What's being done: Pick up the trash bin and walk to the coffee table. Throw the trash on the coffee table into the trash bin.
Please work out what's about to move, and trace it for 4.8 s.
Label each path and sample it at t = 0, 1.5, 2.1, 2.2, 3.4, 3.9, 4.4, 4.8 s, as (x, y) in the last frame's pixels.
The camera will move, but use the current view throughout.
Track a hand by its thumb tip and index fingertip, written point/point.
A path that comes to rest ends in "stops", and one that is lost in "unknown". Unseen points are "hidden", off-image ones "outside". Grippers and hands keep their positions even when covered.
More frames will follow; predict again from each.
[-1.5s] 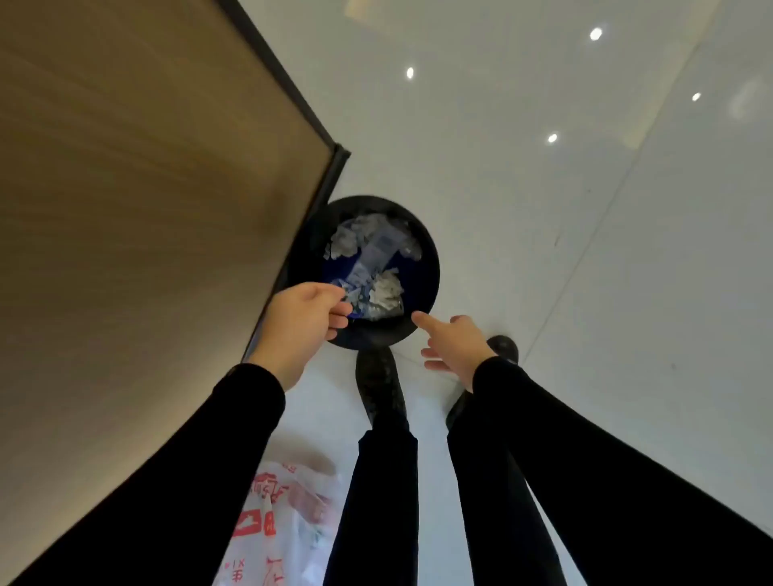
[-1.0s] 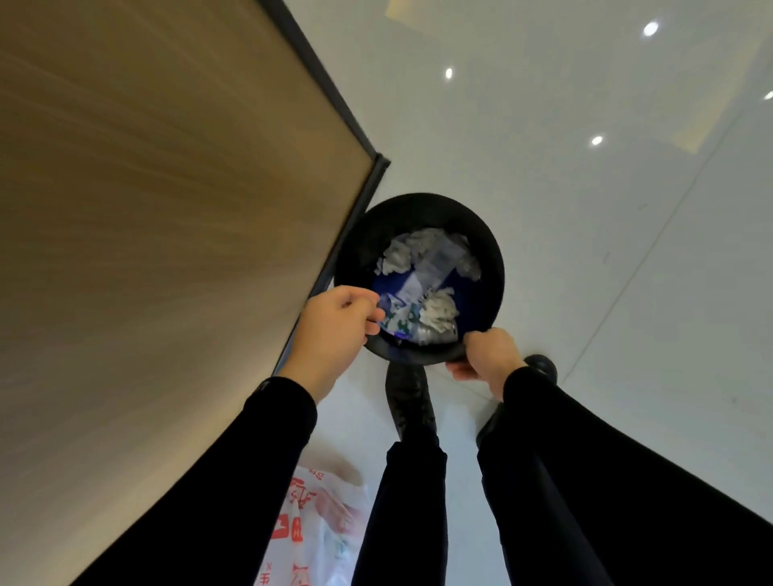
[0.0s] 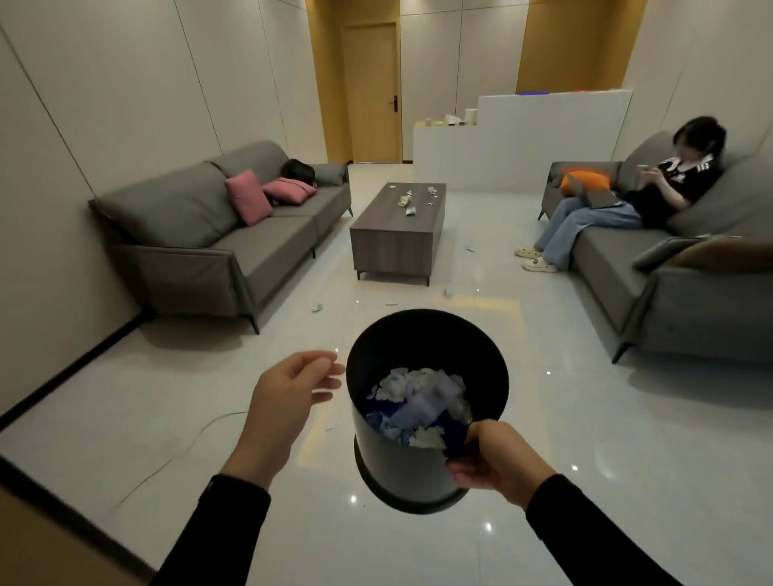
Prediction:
black round trash bin: (428, 405) (463, 194) (470, 165) (473, 165) (463, 171) (458, 186) (458, 210) (457, 222)
left hand: (321, 359)/(338, 357) (405, 189)/(410, 189) (431, 166)/(435, 164) (436, 165)/(439, 163) (442, 172)/(444, 170) (441, 185)/(443, 182) (447, 205)/(449, 203) (448, 216)/(450, 216)
right hand: (467, 444)/(447, 446) (478, 211)/(475, 213) (481, 182)/(478, 182) (484, 181)/(481, 180) (476, 178)/(475, 179) (472, 190)/(471, 190) (471, 212)/(472, 214) (469, 224)/(469, 227)

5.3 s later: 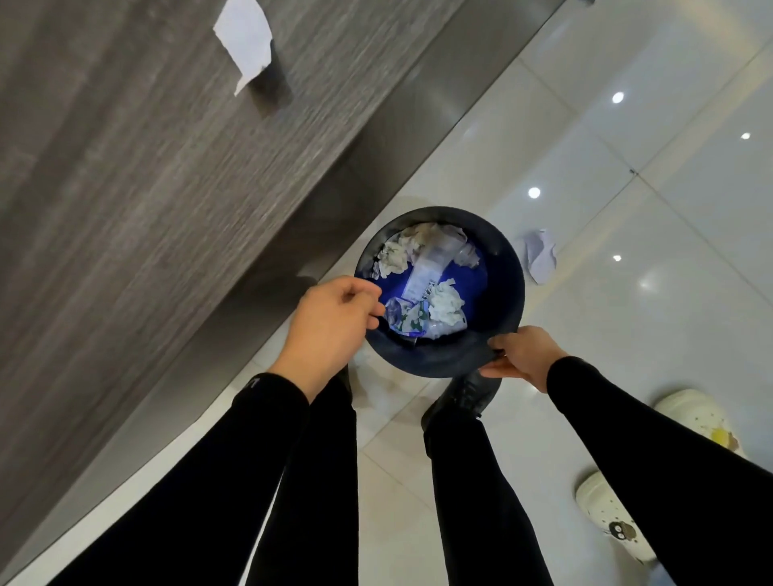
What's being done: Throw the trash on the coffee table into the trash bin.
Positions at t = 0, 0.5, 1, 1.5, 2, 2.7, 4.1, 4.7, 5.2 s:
crushed blue paper cup: outside outside outside outside (457, 260) hidden hidden hidden hidden
crushed green paper cup: outside outside outside outside outside outside outside (334, 87) (401, 223)
crushed blue paper cup: outside outside outside outside outside outside outside (553, 154) (463, 244)
left hand: (366, 291)/(385, 292) (391, 297)/(414, 302) outside outside (444, 283)/(437, 144) outside outside (301, 152)/(317, 136) (388, 294)/(378, 253)
right hand: (494, 347)/(489, 347) (541, 247)/(532, 226) outside outside outside (210, 73)/(234, 30) outside (645, 34)/outside (528, 286)/(523, 306)

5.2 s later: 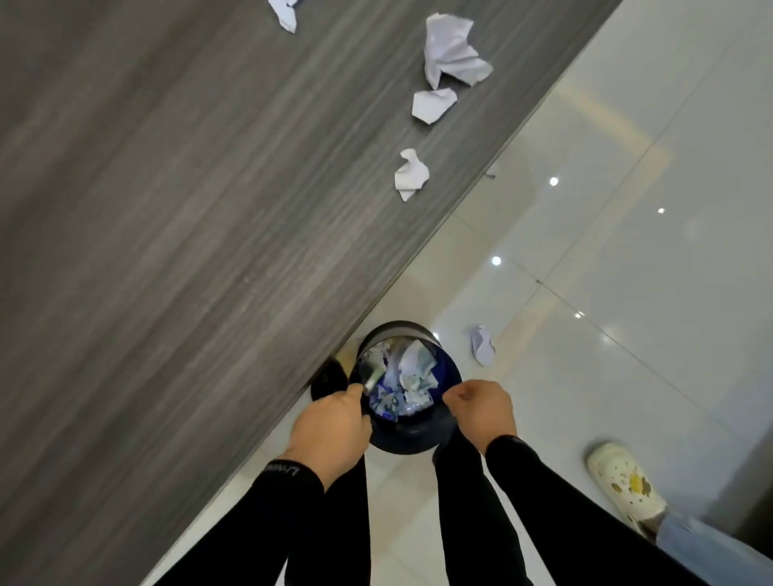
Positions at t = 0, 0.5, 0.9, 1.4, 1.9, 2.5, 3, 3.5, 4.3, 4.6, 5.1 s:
small crumpled paper scrap: (411, 175) (411, 175) (418, 174) (449, 107) hidden hidden hidden hidden hidden hidden hidden
flat white paper scrap: (434, 105) (434, 105) (434, 105) (427, 68) (298, 18) (293, 31) (267, 11) (264, 13) (335, 182) (340, 335) hidden
large crumpled paper wad: (454, 51) (454, 51) (447, 52) (497, 25) (411, 28) outside outside outside (422, 161) (401, 318) (417, 404)
long twisted paper scrap: (284, 12) (284, 12) (284, 12) (284, 12) outside (319, 23) (293, 22) (295, 13) (356, 154) (366, 319) (395, 404)
square white paper scrap: outside outside outside outside outside outside outside outside (385, 178) (375, 348) hidden
left hand: (368, 411)/(361, 383) (357, 232)/(369, 224) (425, 180)/(419, 138) (447, 97)/(446, 103) (289, 9)/outside (277, 17)/(281, 19) outside outside/(251, 8) (324, 167)/(321, 159) (356, 328)/(355, 329) (398, 423)/(386, 405)
right hand: (448, 396)/(445, 409) (472, 178)/(462, 167) (436, 76)/(453, 12) (490, 16)/(505, 29) (396, 7)/(400, 23) outside outside outside (394, 171)/(395, 151) (399, 342)/(391, 329) (410, 427)/(421, 420)

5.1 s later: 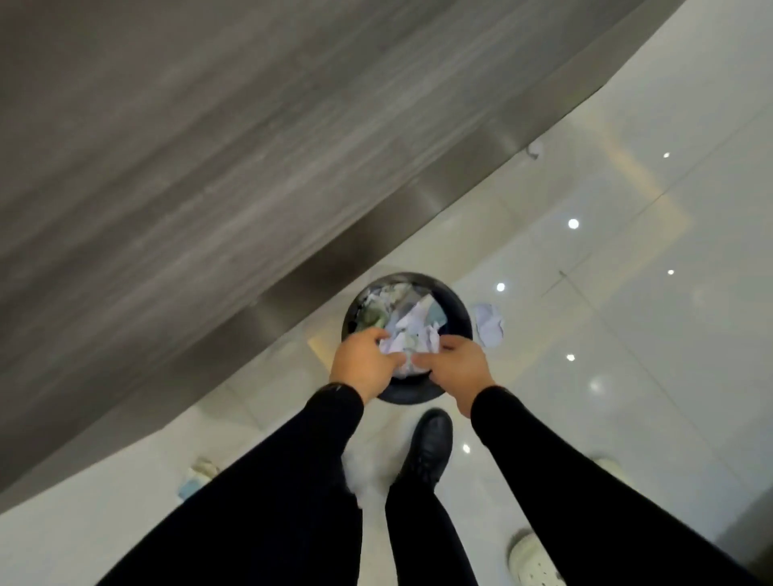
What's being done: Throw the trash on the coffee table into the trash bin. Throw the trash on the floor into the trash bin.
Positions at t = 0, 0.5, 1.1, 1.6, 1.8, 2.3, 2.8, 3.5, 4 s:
black round trash bin: (406, 337) (406, 337) (406, 337) (406, 337) (406, 337) (406, 337) (406, 337) (444, 331) (632, 252)
crushed blue paper cup: (197, 478) (197, 478) (197, 478) (214, 484) (220, 487) (243, 439) (395, 348) (604, 308) (604, 308)
left hand: (399, 352)/(387, 334) (270, 417)/(282, 404) outside/(166, 564) (203, 509)/(207, 488) (199, 516)/(212, 502) (174, 490)/(180, 489) (387, 390)/(375, 353) (390, 313)/(387, 309) (486, 319)/(494, 307)
right hand: (412, 359)/(425, 354) (327, 397)/(326, 381) (202, 529)/(190, 524) (199, 489)/(188, 489) (230, 471)/(221, 469) (221, 451)/(213, 443) (431, 431)/(427, 420) (481, 395)/(473, 379) (637, 317)/(635, 300)

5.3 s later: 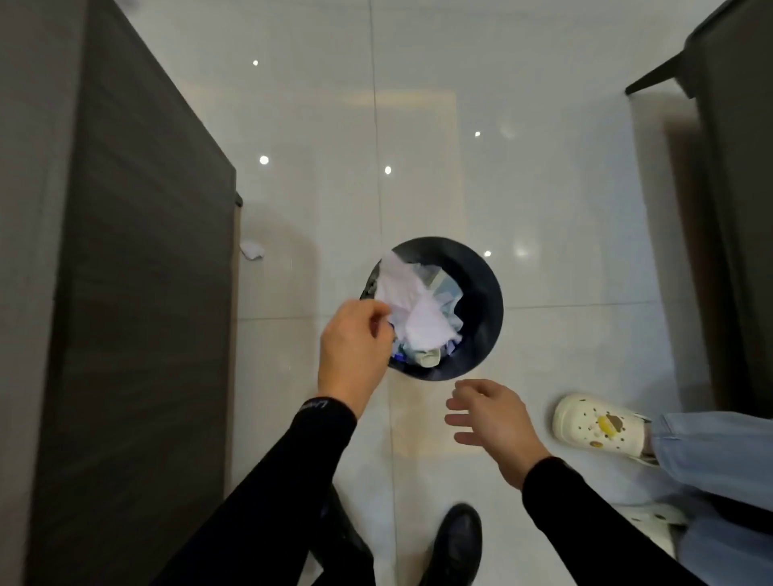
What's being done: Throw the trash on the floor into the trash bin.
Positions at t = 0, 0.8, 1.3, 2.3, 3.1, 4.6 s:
black round trash bin: (431, 308) (435, 277) (424, 65) (368, 40) (368, 40) outside
large creased paper piece: (408, 300) (347, 86) stops
small white paper scrap: (251, 249) (251, 249) (251, 249) (251, 249) (269, 31) hidden
left hand: (380, 321)/(388, 308) (290, 347)/(292, 334) (273, 200)/(280, 209) (279, 213)/(271, 211) (281, 43)/(268, 34) outside
right hand: (457, 392)/(449, 390) (448, 356)/(439, 350) (453, 141)/(444, 149) (306, 146)/(304, 138) (339, 141)/(338, 150) outside

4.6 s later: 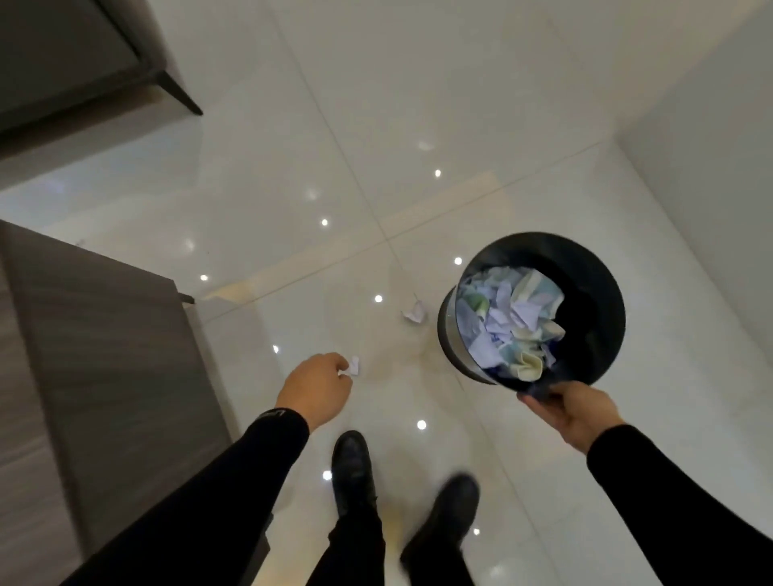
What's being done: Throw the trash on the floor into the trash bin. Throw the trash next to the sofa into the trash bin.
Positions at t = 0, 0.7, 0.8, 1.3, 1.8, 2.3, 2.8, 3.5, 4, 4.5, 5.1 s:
black round trash bin: (534, 313) (480, 232) (479, 232) (475, 238) (475, 238) (475, 238) (471, 230) outside outside outside outside
tiny crumpled paper scrap: (350, 366) (350, 366) (350, 366) (350, 366) (355, 335) hidden hidden hidden hidden hidden hidden
pointed crumpled paper scrap: (414, 314) (414, 314) (414, 314) (414, 314) (393, 302) (495, 215) (493, 237) stops
left hand: (341, 372)/(344, 358) (358, 327)/(356, 324) (353, 335)/(351, 332) (361, 381)/(366, 364) (354, 328)/(355, 339) (455, 226)/(456, 205) (384, 265)/(384, 257) outside unknown
right hand: (536, 395)/(532, 379) (500, 268)/(495, 271) (495, 261)/(489, 275) (401, 329)/(397, 317) (380, 304)/(381, 290) (490, 217)/(491, 211) (504, 261)/(503, 262) outside unknown

